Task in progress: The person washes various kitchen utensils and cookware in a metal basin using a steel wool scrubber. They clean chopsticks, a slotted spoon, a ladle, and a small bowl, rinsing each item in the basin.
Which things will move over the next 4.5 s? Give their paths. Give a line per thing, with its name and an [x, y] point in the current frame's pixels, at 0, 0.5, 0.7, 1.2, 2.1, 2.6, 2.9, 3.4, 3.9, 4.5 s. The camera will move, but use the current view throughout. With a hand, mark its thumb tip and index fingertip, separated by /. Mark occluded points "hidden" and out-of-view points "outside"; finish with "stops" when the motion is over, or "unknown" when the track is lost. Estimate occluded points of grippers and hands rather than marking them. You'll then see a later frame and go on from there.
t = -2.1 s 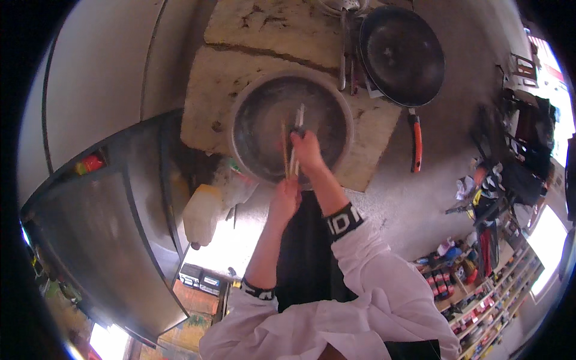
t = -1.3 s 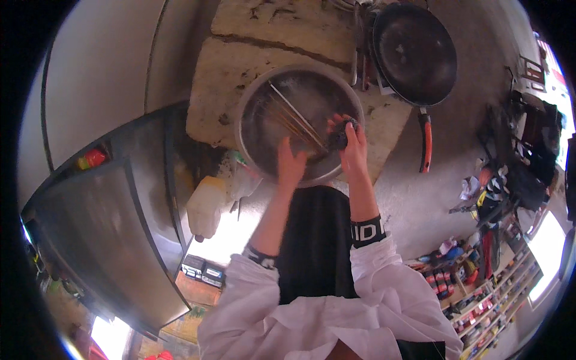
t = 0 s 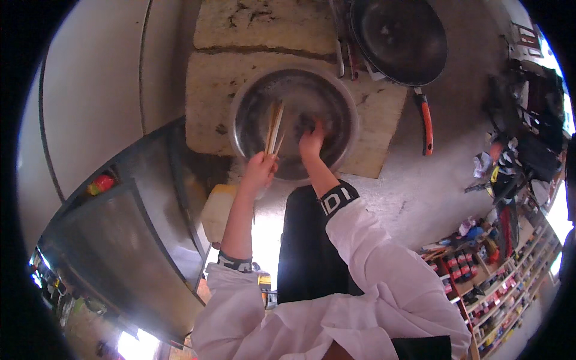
bunch of chopsticks: [273, 137] [292, 139] [295, 153] [284, 143] [275, 142] [280, 149] [280, 152] [268, 152] [279, 148] [273, 144]
steel wool scrubber: [308, 125] [294, 134] [301, 118] [285, 139] [274, 134] [280, 120] [284, 120] [300, 103] [298, 106] [295, 109]
left hand: [272, 154]/[276, 161] [289, 148]/[294, 165] [293, 161]/[297, 178] [283, 160]/[287, 174] [274, 158]/[281, 162] [281, 167]/[283, 166] [279, 169]/[283, 172] [272, 169]/[272, 172] [277, 164]/[282, 154] [272, 163]/[270, 164]
right hand: [307, 126]/[313, 118] [292, 128]/[293, 127] [299, 114]/[296, 115] [280, 134]/[278, 139] [278, 150]/[274, 137] [277, 135]/[282, 118] [278, 133]/[286, 116] [296, 119]/[293, 102] [273, 127]/[289, 111] [297, 123]/[293, 103]

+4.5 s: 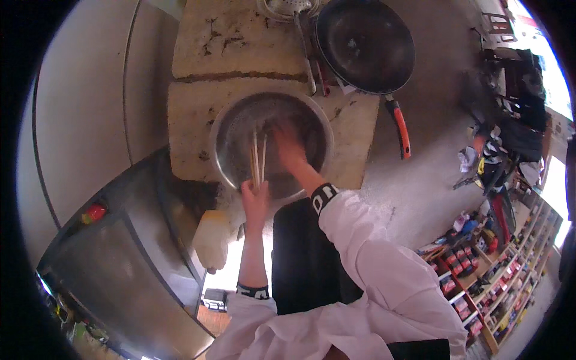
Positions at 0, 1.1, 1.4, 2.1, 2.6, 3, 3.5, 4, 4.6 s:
bunch of chopsticks: [257, 164] [254, 175] [258, 168] [276, 170] [263, 183] [264, 161] [273, 182] [271, 184] [279, 181]
steel wool scrubber: [276, 129] [281, 127] [277, 137] [275, 139] [288, 130] [274, 167] [273, 141] [280, 136] [281, 144]
left hand: [258, 182]/[256, 183] [255, 193]/[258, 197] [261, 187]/[264, 190] [280, 190]/[284, 196] [267, 199]/[272, 204] [270, 180]/[275, 186] [284, 197]/[297, 205] [276, 196]/[284, 205] [284, 196]/[290, 202]
right hand: [279, 142]/[274, 124] [282, 142]/[279, 127] [278, 145]/[275, 136] [276, 130]/[280, 142] [286, 124]/[295, 122] [272, 153]/[268, 163] [269, 139]/[268, 143] [280, 125]/[273, 127] [275, 130]/[276, 144]

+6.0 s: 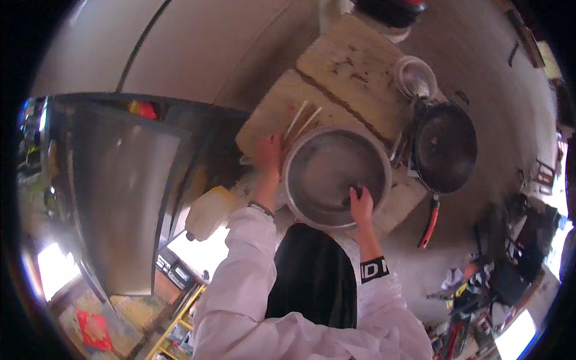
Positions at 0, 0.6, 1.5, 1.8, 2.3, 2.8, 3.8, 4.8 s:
steel wool scrubber: [355, 193] [360, 183] [353, 200] [339, 208] hidden hidden [340, 185] [323, 174]
metal slotted spoon: [410, 112] [410, 112] [410, 112] [410, 112] [402, 116] [391, 107] [326, 171] [295, 197]
metal ladle: [408, 131] [408, 131] [408, 131] [408, 131] [408, 131] [395, 115] [387, 109] [387, 109]
left hand: [283, 147]/[279, 136] [278, 151]/[274, 150] [289, 216]/[291, 216] [308, 215]/[311, 214] [389, 156]/[388, 146] [373, 137]/[371, 131] [298, 202]/[296, 209] [273, 209]/[267, 205]
right hand: [352, 188]/[360, 187] [354, 179]/[358, 174] [356, 196]/[350, 190] [345, 199]/[339, 197] [322, 200]/[313, 198] [328, 200]/[316, 198] [337, 185]/[340, 179] [315, 180]/[318, 168]

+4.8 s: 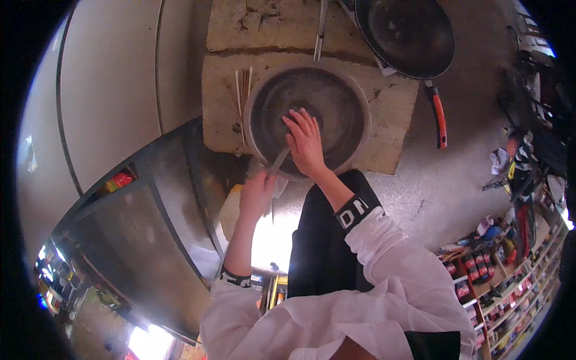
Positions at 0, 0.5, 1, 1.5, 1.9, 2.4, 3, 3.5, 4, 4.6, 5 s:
steel wool scrubber: [298, 120] [315, 106] [297, 121] [297, 114] [317, 105] [302, 123] [313, 125] [324, 106] [300, 117] [319, 108] [327, 109]
metal slotted spoon: [281, 158] [275, 161] [283, 159] [288, 162] [278, 162] [290, 165] [287, 168] [280, 165] [291, 160] [290, 162] [281, 155]
left hand: [272, 179]/[267, 178] [264, 188]/[259, 189] [269, 183]/[262, 184] [269, 191]/[263, 188] [268, 192]/[264, 191] [284, 193]/[284, 199] [280, 196]/[285, 208] [273, 193]/[272, 202] [279, 188]/[274, 192] [276, 191]/[269, 195] [272, 179]/[266, 177]
right hand: [294, 130]/[289, 117] [313, 118]/[310, 106] [295, 132]/[289, 121] [297, 116]/[294, 111] [315, 115]/[312, 102] [301, 131]/[299, 120] [320, 106]/[307, 114] [322, 114]/[325, 100] [302, 124]/[299, 114] [317, 106]/[317, 105] [322, 111]/[321, 103]

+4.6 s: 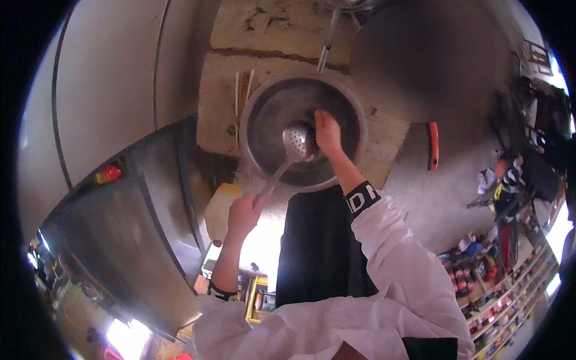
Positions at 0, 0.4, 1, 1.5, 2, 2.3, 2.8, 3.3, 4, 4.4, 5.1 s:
steel wool scrubber: [316, 118] [323, 120] [275, 171] [323, 106] [289, 134] [292, 137] [317, 108] [294, 157] [324, 118] [308, 121] [302, 130]
metal slotted spoon: [282, 169] [275, 162] [288, 148] [277, 156] [277, 163] [282, 173] [279, 172] [281, 174] [286, 172] [285, 161] [284, 160]
left hand: [266, 196]/[258, 200] [263, 185]/[256, 182] [271, 177]/[270, 168] [264, 191]/[261, 183] [270, 193]/[268, 190] [282, 201]/[290, 200] [268, 206]/[268, 201] [268, 199]/[266, 193] [258, 203]/[260, 186] [263, 188]/[263, 172] [276, 186]/[273, 175]
right hand: [314, 116]/[314, 114] [318, 121]/[318, 113] [283, 172]/[278, 166] [320, 118]/[318, 107] [300, 146]/[288, 136] [302, 145]/[290, 136] [320, 125]/[313, 109] [306, 163]/[294, 160] [330, 123]/[323, 111] [310, 127]/[307, 114] [307, 130]/[300, 124]

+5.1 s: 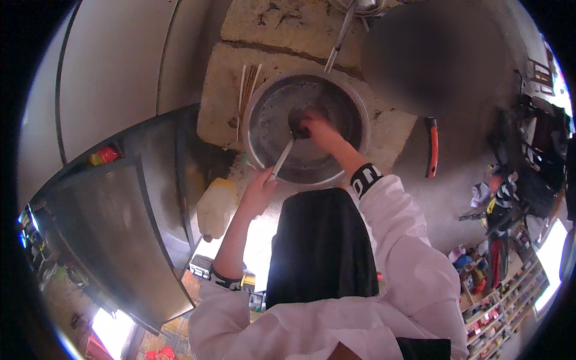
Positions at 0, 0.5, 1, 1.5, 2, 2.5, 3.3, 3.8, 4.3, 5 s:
steel wool scrubber: [304, 128] [314, 103] [317, 110] [307, 129] [303, 127] [290, 146] [303, 124] [298, 130] [287, 148] [300, 136]
metal slotted spoon: [284, 156] [286, 155] [288, 156] [283, 153] [283, 151] [283, 150] [285, 148] [285, 147] [288, 142] [287, 154]
right hand: [310, 129]/[303, 122] [311, 112]/[310, 104] [312, 115]/[316, 106] [314, 128]/[308, 123] [311, 127]/[303, 120] [290, 148]/[287, 142] [307, 122]/[305, 117] [301, 132]/[298, 126] [288, 145]/[284, 141] [299, 137]/[295, 133]

